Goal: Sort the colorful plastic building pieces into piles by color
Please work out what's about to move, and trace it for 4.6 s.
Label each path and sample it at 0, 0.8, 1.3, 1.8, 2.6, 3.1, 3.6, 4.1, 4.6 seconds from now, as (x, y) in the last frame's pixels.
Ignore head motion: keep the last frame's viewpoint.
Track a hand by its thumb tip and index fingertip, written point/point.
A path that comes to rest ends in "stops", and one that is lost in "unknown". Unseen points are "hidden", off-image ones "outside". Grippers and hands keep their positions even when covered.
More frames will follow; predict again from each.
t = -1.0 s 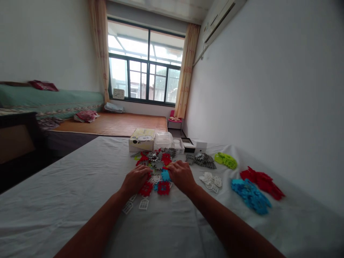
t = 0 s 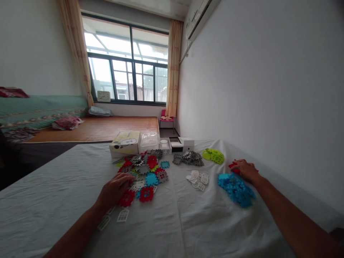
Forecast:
red gear-edged tile: (147, 193) (143, 196) (170, 183) (263, 178) hidden hidden hidden hidden hidden
red gear-edged tile: hidden hidden (127, 185) (121, 179) (143, 186) hidden hidden hidden hidden
red gear-edged tile: (127, 198) (127, 198) (127, 198) (127, 198) (127, 198) (127, 198) (127, 198) (127, 198) (146, 194)
left hand: (129, 182)/(134, 180) (123, 181)/(128, 177) (126, 183)/(128, 176) (127, 178)/(128, 174) (137, 190)/(139, 187) (134, 182)/(137, 181) (129, 179)/(131, 177) (118, 179)/(122, 177) (117, 182)/(115, 187)
right hand: (236, 170)/(234, 169) (145, 206)/(141, 198) (173, 182)/(171, 179) (270, 176)/(266, 175) (147, 188)/(145, 184) unknown

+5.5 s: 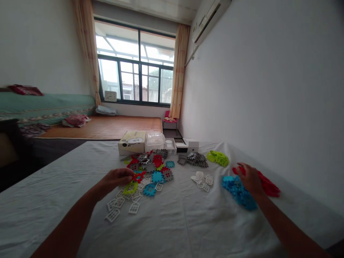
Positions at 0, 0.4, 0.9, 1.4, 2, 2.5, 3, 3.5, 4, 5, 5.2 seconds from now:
red gear-edged tile: (136, 176) (158, 188) (233, 165) hidden hidden hidden hidden hidden hidden hidden hidden
red gear-edged tile: (164, 171) (164, 171) (164, 171) (164, 171) (164, 173) (197, 166) hidden hidden hidden hidden hidden
gray gear-edged tile: (167, 174) (167, 174) (167, 174) (167, 174) (167, 174) (167, 174) (167, 174) (169, 182) (185, 157) hidden hidden
solid blue gear-edged tile: (170, 164) (170, 164) (170, 164) (170, 164) (170, 164) (170, 164) (170, 164) (170, 164) (170, 164) (210, 177) (240, 182)
left hand: (133, 179)/(135, 178) (152, 190)/(152, 192) (145, 182)/(148, 182) (147, 188)/(151, 185) (144, 189)/(146, 191) (142, 186)/(144, 187) stops
right hand: (236, 169)/(235, 166) (163, 186)/(159, 186) (232, 166)/(232, 164) (233, 162)/(231, 161) (164, 172)/(164, 169) (202, 166)/(201, 164) (261, 173)/(258, 171) (172, 187)/(171, 179) (189, 154)/(186, 153) (216, 175)/(215, 172) (246, 179)/(244, 178)

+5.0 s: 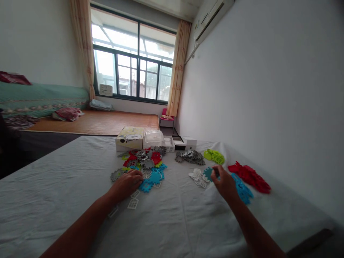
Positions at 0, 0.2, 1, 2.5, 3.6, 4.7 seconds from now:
solid blue gear-edged tile: (209, 173) (236, 179) hidden hidden hidden hidden
blue gear-edged tile: (155, 177) (155, 177) (155, 179) (221, 178) hidden hidden
left hand: (142, 182)/(144, 183) (142, 181)/(145, 182) (133, 176)/(136, 175) (136, 177)/(139, 175) (140, 178)/(140, 182) (140, 178)/(141, 180)
right hand: (214, 172)/(213, 169) (242, 176)/(239, 176) (155, 188)/(154, 176) (215, 181)/(213, 176) (174, 173)/(171, 173) (175, 190)/(175, 185)

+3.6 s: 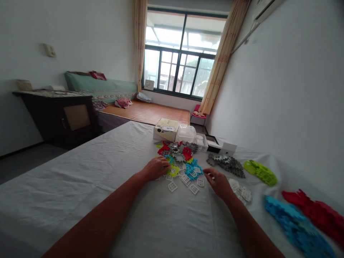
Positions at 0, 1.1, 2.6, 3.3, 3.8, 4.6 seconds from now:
blue open-center tile: (192, 173) (192, 173) (192, 173) (207, 179) (197, 174) (196, 173)
white window piece: (193, 188) (193, 188) (193, 188) (193, 188) (193, 188) (217, 178)
white window piece: (200, 183) (206, 188) hidden hidden hidden hidden
right hand: (205, 174)/(202, 173) (204, 192)/(205, 187) (212, 173)/(209, 168) (210, 171)/(207, 168) (202, 178)/(201, 179) (218, 178)/(215, 178)

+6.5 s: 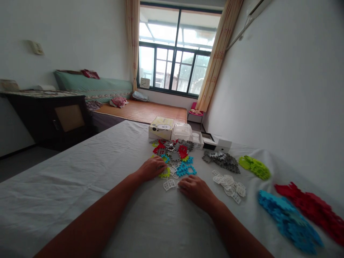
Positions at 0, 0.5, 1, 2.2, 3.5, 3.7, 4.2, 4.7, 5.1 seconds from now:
white window piece: (178, 184) (216, 174) hidden hidden hidden hidden hidden hidden hidden
white window piece: (167, 186) (167, 186) (167, 186) (176, 183) hidden hidden hidden hidden hidden
white window piece: hidden hidden hidden hidden (177, 184) (177, 184) (179, 183) (179, 184) (191, 174)
right hand: (181, 189)/(177, 188) (214, 171)/(211, 169) (177, 191)/(172, 188) (181, 187)/(176, 188) (209, 169)/(206, 166) (218, 170)/(217, 169) (179, 190)/(177, 189) (182, 192)/(178, 191) (198, 180)/(190, 179)

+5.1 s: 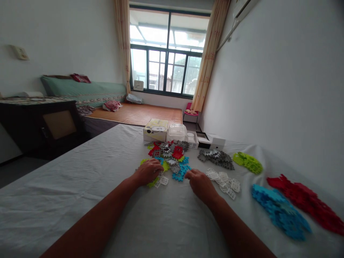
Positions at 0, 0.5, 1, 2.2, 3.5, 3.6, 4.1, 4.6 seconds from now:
white window piece: hidden hidden hidden hidden (172, 184) (172, 184) (209, 175) hidden
right hand: (194, 179)/(186, 180) (175, 188)/(171, 179) (174, 194)/(171, 190) (178, 178)/(175, 169) (175, 191)/(174, 191) (175, 191)/(173, 190) (210, 171)/(208, 172) (193, 176)/(193, 179)

